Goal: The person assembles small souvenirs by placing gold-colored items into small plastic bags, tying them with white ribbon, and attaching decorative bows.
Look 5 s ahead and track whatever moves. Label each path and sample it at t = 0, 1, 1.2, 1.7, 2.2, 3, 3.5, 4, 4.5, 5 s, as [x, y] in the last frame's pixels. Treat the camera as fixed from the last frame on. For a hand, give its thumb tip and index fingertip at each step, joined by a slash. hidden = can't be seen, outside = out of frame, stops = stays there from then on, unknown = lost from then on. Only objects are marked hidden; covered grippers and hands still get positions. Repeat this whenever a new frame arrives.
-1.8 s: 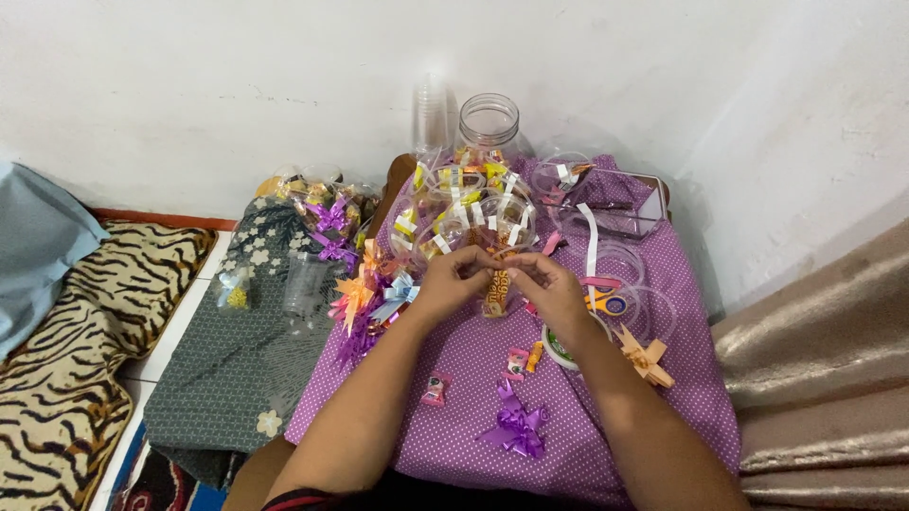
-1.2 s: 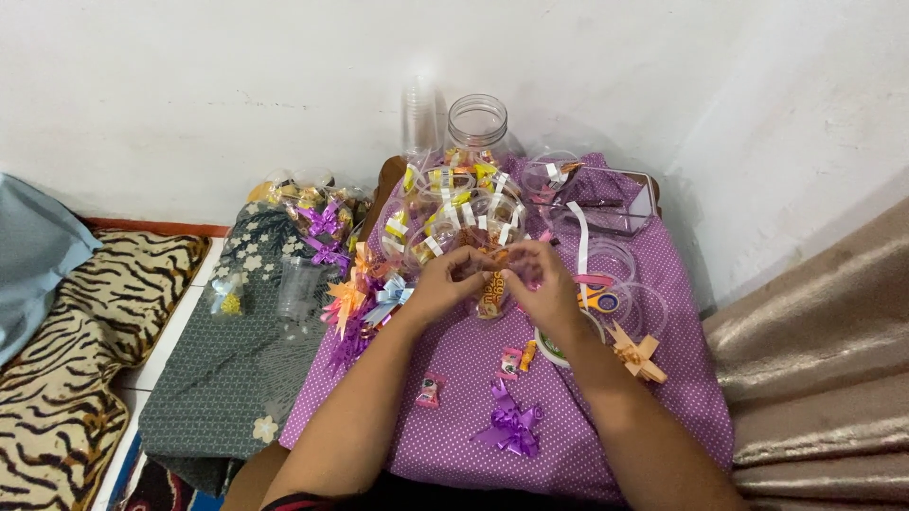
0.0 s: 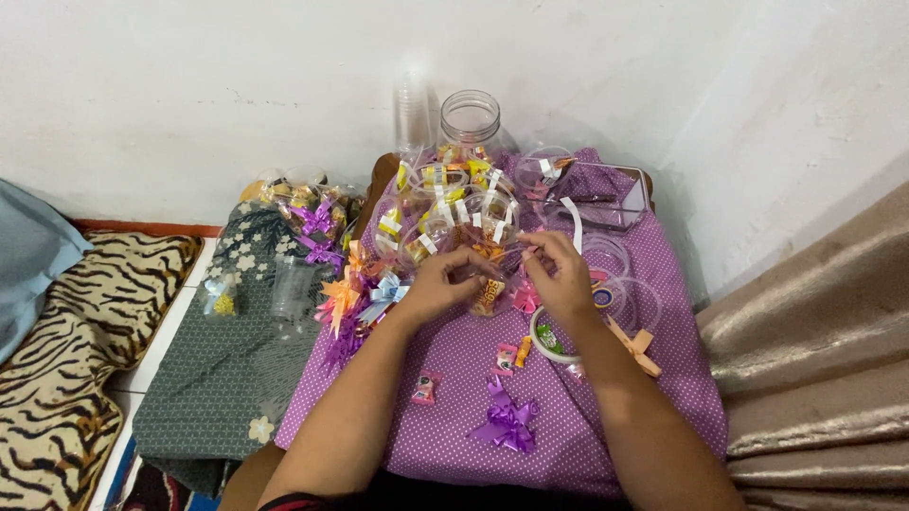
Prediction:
left hand: [482, 287]/[492, 277] [491, 291]/[491, 269] [493, 290]/[492, 269] [488, 278]/[490, 266] [486, 273]/[485, 266] [485, 271]/[482, 270] [478, 267]/[487, 260] [479, 269]/[488, 265] [474, 272]/[486, 264] [471, 271]/[480, 256]
right hand: [527, 259]/[520, 243] [537, 250]/[534, 244] [526, 254]/[525, 249] [517, 256]/[515, 253] [511, 261]/[504, 260] [500, 277]/[496, 265] [501, 273]/[498, 262] [501, 270]/[497, 256] [499, 271]/[498, 255] [504, 268]/[505, 253]

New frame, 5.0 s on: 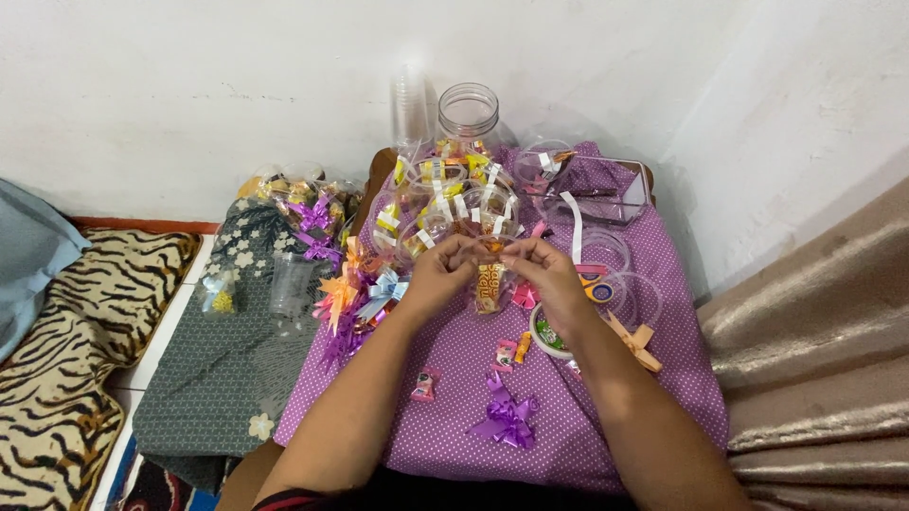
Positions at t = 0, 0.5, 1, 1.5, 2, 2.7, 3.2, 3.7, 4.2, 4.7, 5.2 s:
clear round plastic lid: [489, 250] [489, 251] [488, 250] [484, 253] [485, 256] [486, 255] [488, 256] [489, 264] stops
left hand: [470, 267]/[479, 251] [473, 269]/[484, 257] [472, 269]/[482, 258] [477, 264]/[486, 261] [472, 273]/[479, 241] [482, 269]/[481, 270] [491, 274]/[485, 251] [487, 274]/[489, 266] stops
right hand: [503, 264]/[504, 249] [506, 265]/[508, 253] [501, 271]/[502, 259] [495, 274]/[502, 265] [495, 278]/[486, 263] [499, 274]/[486, 259] [502, 279]/[501, 246] [500, 277]/[498, 249] [491, 276]/[494, 256] [495, 275]/[496, 269] [490, 271]/[494, 270]

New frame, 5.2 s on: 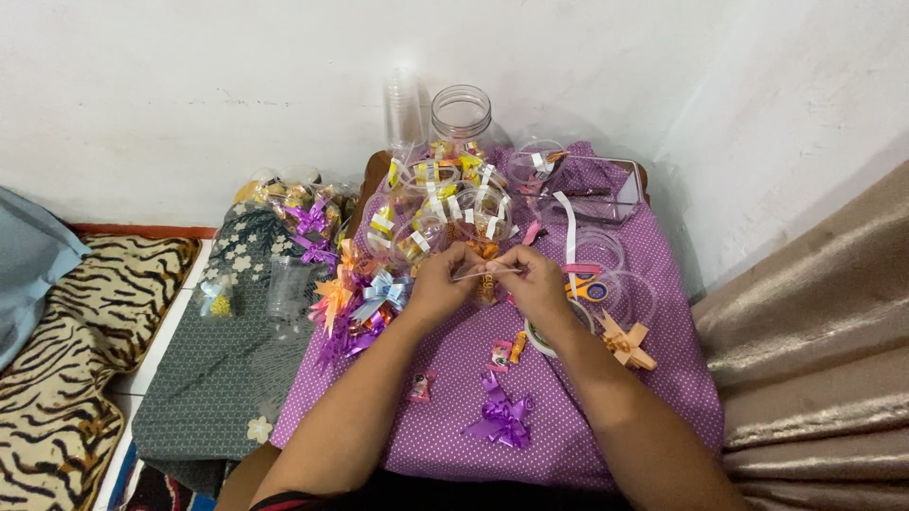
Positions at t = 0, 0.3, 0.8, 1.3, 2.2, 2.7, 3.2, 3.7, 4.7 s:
clear round plastic lid: [486, 270] [484, 266] [485, 263] [485, 263] [485, 263] [485, 251] stops
left hand: [482, 272]/[483, 268] [483, 274]/[487, 267] [487, 274]/[487, 268] [485, 274]/[487, 269] [485, 270]/[484, 266] [477, 267]/[472, 249] [467, 266]/[468, 255] [471, 266]/[474, 259] [482, 269]/[481, 262]
right hand: [487, 273]/[491, 272] [496, 271]/[497, 274] [491, 261]/[490, 255] [501, 259]/[491, 241] [492, 274]/[496, 276] stops

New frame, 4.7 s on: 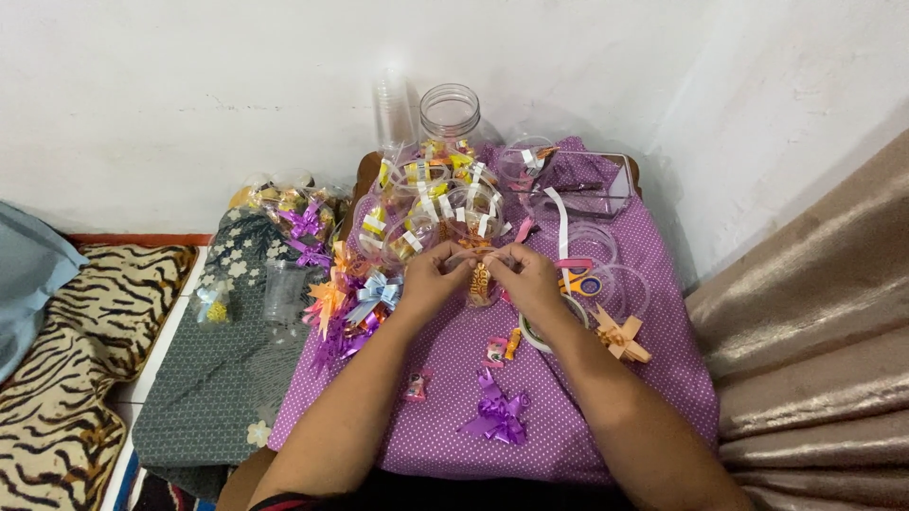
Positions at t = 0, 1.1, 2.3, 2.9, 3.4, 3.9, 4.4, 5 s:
right hand: [489, 266]/[488, 267] [498, 252]/[502, 240] [498, 265]/[493, 253] [491, 264]/[495, 258] [493, 267]/[494, 265] [485, 269]/[483, 264] [494, 266]/[493, 267] [495, 264]/[491, 265]

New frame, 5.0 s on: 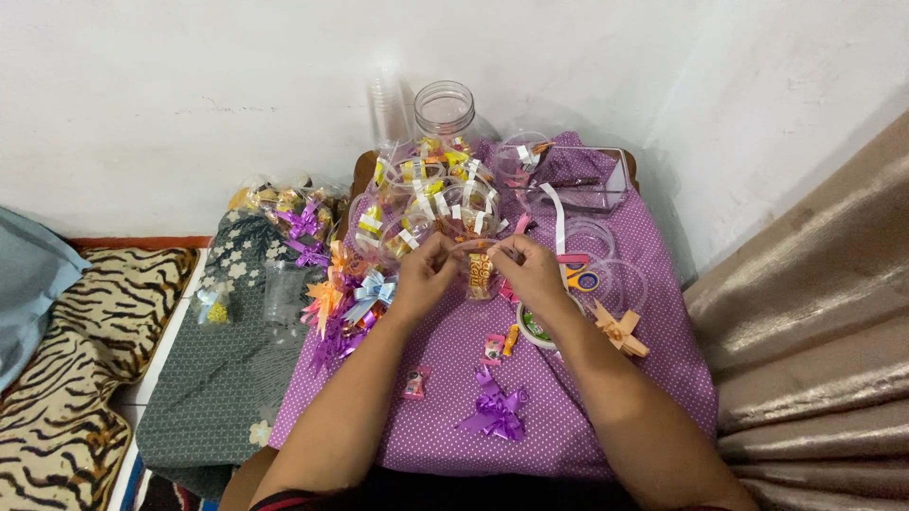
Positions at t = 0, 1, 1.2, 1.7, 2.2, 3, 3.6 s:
white tape strip: [560, 219] [560, 219] [560, 219] [560, 219] [555, 214] [550, 216] [519, 226]
left hand: [463, 264]/[468, 261] [462, 263]/[462, 242] [473, 266]/[471, 253] [476, 266]/[473, 258] [470, 261]/[468, 255] stops
right hand: [492, 262]/[488, 263] [491, 265]/[491, 266] [487, 261]/[485, 259] [482, 263]/[485, 259] [559, 210]/[561, 210] [548, 216]/[548, 216] [524, 226]/[525, 233]

